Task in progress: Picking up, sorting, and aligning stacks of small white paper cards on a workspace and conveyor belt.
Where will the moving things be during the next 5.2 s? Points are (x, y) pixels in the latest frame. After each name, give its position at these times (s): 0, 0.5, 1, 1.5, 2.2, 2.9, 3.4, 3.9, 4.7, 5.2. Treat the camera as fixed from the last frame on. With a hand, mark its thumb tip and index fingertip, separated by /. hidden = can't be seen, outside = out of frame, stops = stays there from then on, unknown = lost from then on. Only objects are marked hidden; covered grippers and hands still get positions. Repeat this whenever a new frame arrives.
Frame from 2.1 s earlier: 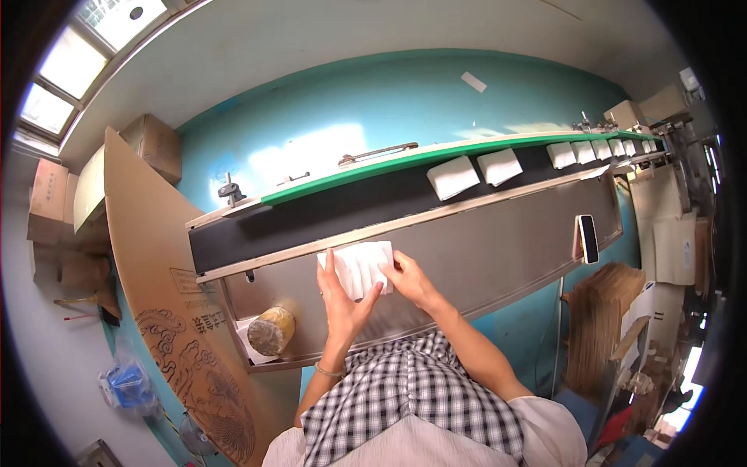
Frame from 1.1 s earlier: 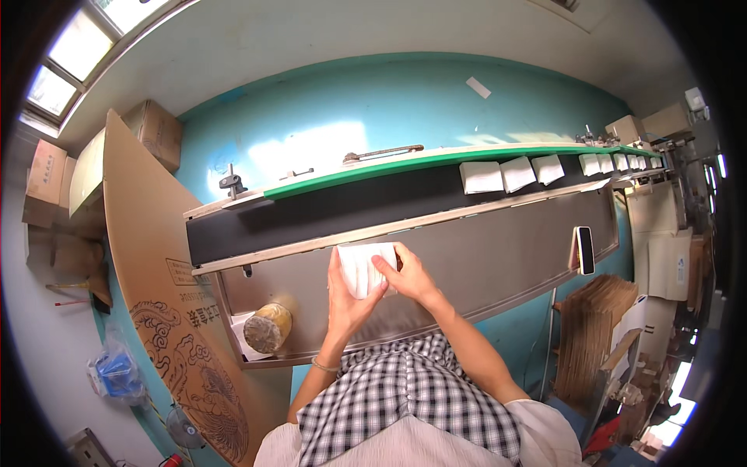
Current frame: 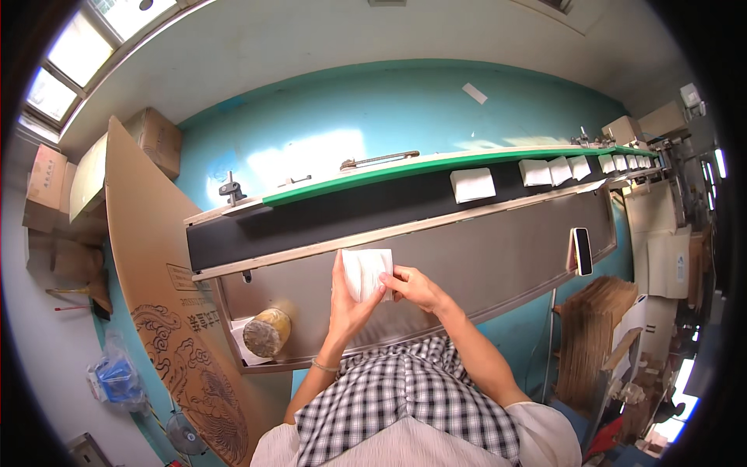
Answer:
small white paper stack: (382, 267) (410, 215) (410, 215) (487, 200) (496, 231) (590, 162) (590, 162) hidden hidden hidden
small white paper stack: hidden hidden (375, 265) (543, 171) (543, 171) (543, 171) (543, 171) (543, 171) hidden hidden
small white paper stack: (363, 271) (372, 269) (356, 263) (357, 200) (505, 176) (505, 176) (505, 176) (505, 176) hidden hidden
left hand: (380, 286)/(338, 254) (372, 280)/(355, 255) (364, 274)/(346, 247) (346, 224)/(352, 203) (462, 263)/(461, 221) (402, 259)/(402, 244) (400, 256)/(400, 245) (404, 330)/(397, 322) outside outside
right hand: (381, 276)/(377, 278) (374, 260)/(375, 254) (370, 267)/(366, 264) (479, 210)/(498, 194) (485, 256)/(488, 229) (556, 177)/(569, 179) (521, 185)/(530, 183) (380, 300)/(375, 290) (368, 445)/(362, 444) outside

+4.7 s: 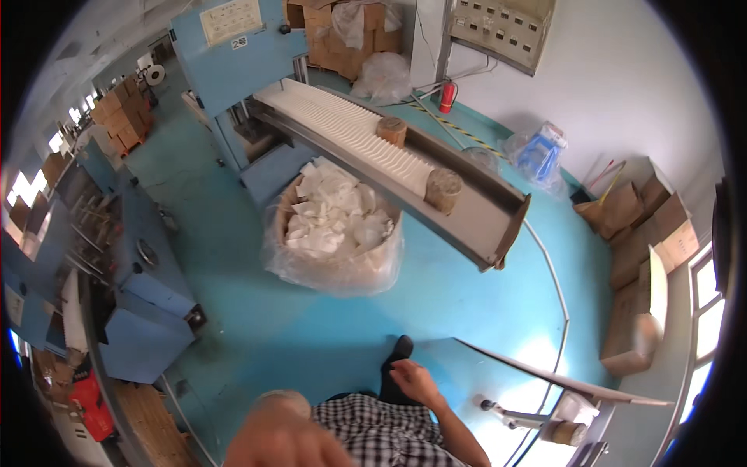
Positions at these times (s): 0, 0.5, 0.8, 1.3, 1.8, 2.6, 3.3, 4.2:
loose white tissue sheet: hidden hidden hidden (327, 255) (332, 251) (346, 218) (393, 109) hidden
left hand: outside (483, 332)/(487, 320) (422, 317)/(428, 319) (336, 269)/(331, 264) (331, 253)/(327, 253) (300, 95)/(304, 96) (342, 145)/(350, 142) (358, 22)/(364, 39)
right hand: (394, 374)/(397, 367) (436, 301)/(438, 287) (422, 300)/(421, 289) (373, 303)/(378, 296) (349, 255)/(352, 245) (343, 98)/(346, 97) (379, 65)/(371, 63) (381, 126)/(373, 130)

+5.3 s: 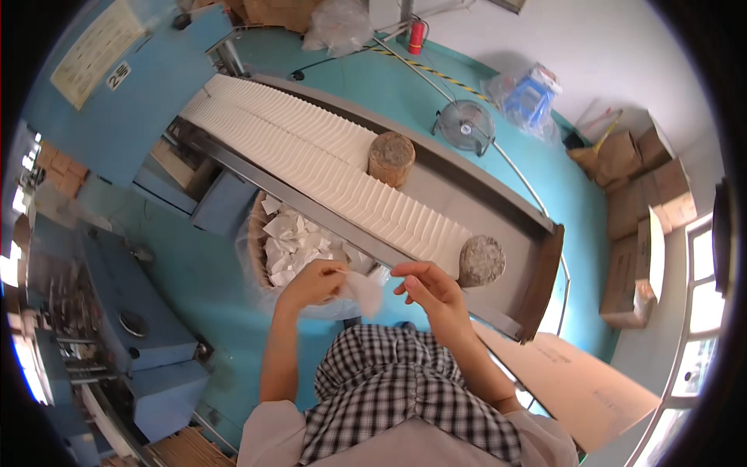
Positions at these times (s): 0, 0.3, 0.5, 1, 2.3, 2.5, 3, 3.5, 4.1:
grey cylindrical weight: (481, 260) (481, 260) (479, 258) (529, 238) stops
long row of folded white paper: (379, 210) (379, 210) (379, 210) (379, 210) (371, 207) (372, 209) (376, 208) (388, 199) (421, 241)
left hand: (336, 277)/(341, 276) (377, 299)/(378, 292) (443, 313)/(454, 292) (442, 278)/(442, 248) (273, 154)/(244, 159) (273, 155)/(245, 159) (280, 160)/(260, 158) (312, 146)/(298, 138) (361, 180)/(341, 169)
right hand: (408, 280)/(397, 267) (452, 302)/(458, 284) (469, 286)/(486, 256) (467, 278)/(488, 255) (441, 275)/(478, 243) (442, 275)/(478, 243) (447, 274)/(489, 242) (458, 242)/(477, 224) (505, 280)/(521, 266)

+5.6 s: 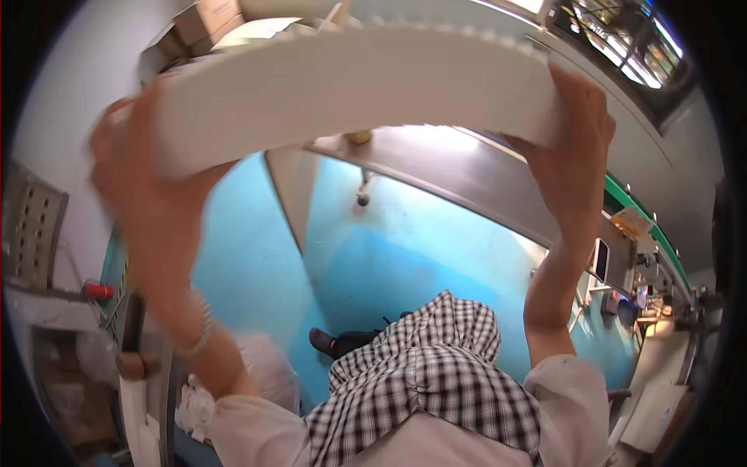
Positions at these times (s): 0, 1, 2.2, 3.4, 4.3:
long row of folded white paper: (356, 84) (475, 167) (453, 143) (444, 145) (441, 144)
small white paper stack: hidden hidden (528, 174) (583, 172) (583, 172)
small white paper stack: hidden hidden hidden (525, 183) (575, 169)
left hand: (244, 145)/(197, 76) (423, 147)/(396, 120) (522, 184)/(526, 166) (511, 181)/(517, 165) (506, 176)/(510, 159)
right hand: (516, 135)/(547, 78) (535, 203)/(541, 208) (524, 175)/(523, 181) (528, 186)/(525, 188) (529, 173)/(525, 176)

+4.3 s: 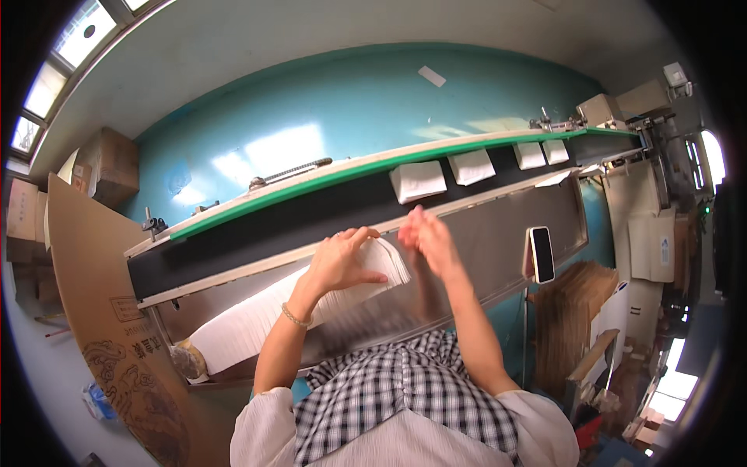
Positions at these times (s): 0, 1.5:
left hand: (385, 278)/(375, 232) (371, 280)/(357, 237)
right hand: (410, 222)/(406, 222) (392, 220)/(390, 218)

